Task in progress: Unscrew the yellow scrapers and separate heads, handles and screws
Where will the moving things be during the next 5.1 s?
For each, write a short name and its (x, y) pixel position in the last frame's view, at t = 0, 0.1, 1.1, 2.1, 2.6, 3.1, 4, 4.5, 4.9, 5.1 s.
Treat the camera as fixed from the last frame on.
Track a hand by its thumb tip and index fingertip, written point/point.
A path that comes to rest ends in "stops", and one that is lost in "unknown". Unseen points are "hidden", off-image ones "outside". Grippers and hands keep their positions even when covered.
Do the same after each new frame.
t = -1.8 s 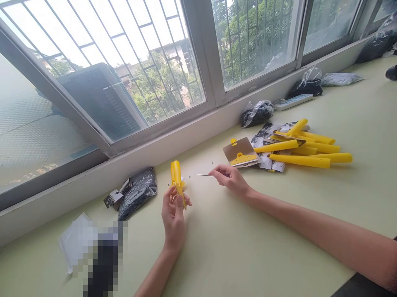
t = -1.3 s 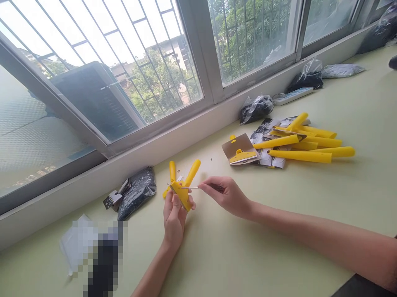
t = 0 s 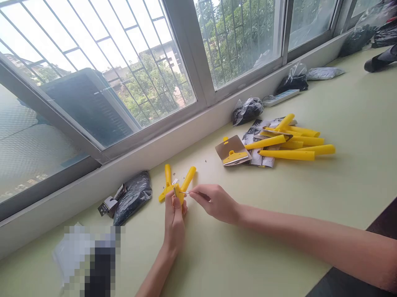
long-handled yellow scraper: (183, 188) (185, 188) (178, 187) (178, 187) (173, 194) (176, 196) (176, 197) (174, 196) (163, 190) (171, 189)
small screwdriver: (193, 193) (193, 192) (196, 187) (196, 188) (200, 176) (198, 194) (197, 193) (194, 193) (198, 182) (195, 189)
left hand: (179, 197)/(183, 191) (180, 197)/(183, 189) (183, 196)/(181, 189) (182, 197)/(180, 192) (184, 197)/(178, 191) (187, 199)/(182, 191) (187, 198)/(182, 191) (186, 198)/(180, 191) (172, 195)/(169, 192) (163, 199)/(169, 199)
right hand: (192, 194)/(194, 203) (191, 194)/(193, 202) (195, 185)/(199, 191) (196, 182)/(199, 190) (202, 171)/(203, 179) (198, 195)/(203, 203) (198, 196)/(196, 198) (198, 196)/(194, 198) (200, 185)/(194, 184) (201, 192)/(194, 193)

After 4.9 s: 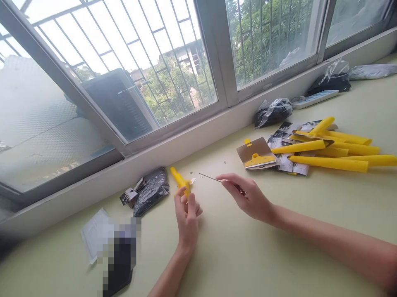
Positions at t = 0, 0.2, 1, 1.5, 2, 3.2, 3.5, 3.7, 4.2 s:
long-handled yellow scraper: (184, 186) (192, 186) (209, 192) (207, 192) (215, 185) (198, 191) stops
small screwdriver: (221, 181) (219, 188) (214, 198) (210, 200) hidden (238, 144) hidden hidden hidden
yellow scraper with cardboard backing: (256, 153) (256, 153) (256, 153) (256, 153) (256, 153) (256, 153) (256, 153) (255, 156) (251, 161)
left hand: (192, 192)/(189, 188) (184, 194)/(189, 196) (199, 196)/(199, 187) (201, 198)/(197, 188) (207, 201)/(198, 186) (198, 193)/(192, 192) stops
right hand: (224, 184)/(216, 183) (225, 192)/(217, 192) (221, 203)/(216, 207) (218, 207)/(224, 222) (213, 205)/(216, 212) (241, 147)/(236, 144) (249, 132)/(247, 137) (249, 138)/(248, 140) (250, 140)/(250, 144)

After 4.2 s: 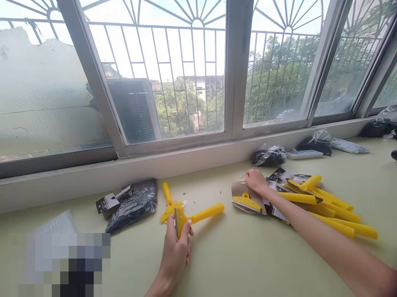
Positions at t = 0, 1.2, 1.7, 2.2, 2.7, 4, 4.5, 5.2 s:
long-handled yellow scraper: (193, 219) (195, 220) (199, 221) (187, 218) (182, 209) (198, 215) (161, 205) (191, 213)
small screwdriver: hidden hidden (230, 171) (224, 188) (214, 192) (237, 201) (197, 199) (230, 227)
yellow scraper with cardboard backing: (247, 197) (239, 207) (251, 200) stops
left hand: (192, 220)/(186, 217) (191, 221)/(186, 218) (197, 224)/(193, 218) (184, 220)/(180, 217) (179, 217)/(175, 219) (191, 220)/(191, 211) (166, 214)/(159, 210) (193, 229)/(188, 212)
right hand: (248, 176)/(247, 179) (238, 183)/(240, 189) (232, 173)/(228, 173) (227, 189)/(222, 186) (220, 202)/(217, 200) (240, 204)/(238, 209) (203, 207)/(197, 208) (236, 228)/(231, 233)

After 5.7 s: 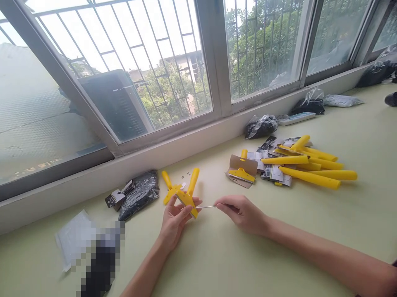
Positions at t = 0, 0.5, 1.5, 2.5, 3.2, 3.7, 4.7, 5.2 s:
left hand: (191, 205)/(186, 192) (192, 207)/(189, 194) (197, 210)/(191, 197) (198, 211)/(192, 197) (197, 211)/(190, 198) (198, 212)/(190, 198) stops

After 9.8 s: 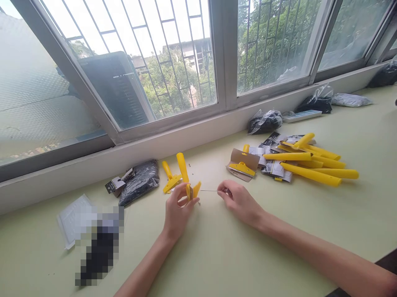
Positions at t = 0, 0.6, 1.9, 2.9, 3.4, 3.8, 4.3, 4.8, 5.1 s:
long-handled yellow scraper: (185, 178) (199, 186) (190, 180) (194, 178) (190, 177) (185, 176) (172, 173) (191, 184) (190, 177)
small screwdriver: (216, 191) (217, 192) (202, 205) (201, 205) (209, 205) (207, 211) (183, 183) (210, 175) (220, 180)
yellow scraper clamp plate: (197, 190) hidden (199, 189) (199, 189) (199, 189) (199, 189) (177, 180) (186, 175) hidden
metal scraper blade: hidden (203, 200) (203, 200) (203, 200) (203, 200) (203, 200) (180, 184) hidden hidden
left hand: (199, 197)/(191, 186) (199, 194)/(195, 187) (187, 187)/(183, 186) (191, 189)/(187, 187) (186, 186)/(184, 186) (181, 188)/(180, 186) (171, 187)/(169, 186) (199, 201)/(197, 197) (195, 190)/(191, 180)
right hand: (220, 191)/(220, 196) (223, 193)/(222, 199) (204, 208)/(206, 215) (205, 208)/(209, 218) (209, 203)/(209, 211) (210, 207)/(207, 209) (186, 184)/(184, 189) (214, 175)/(211, 180) (227, 182)/(226, 189)

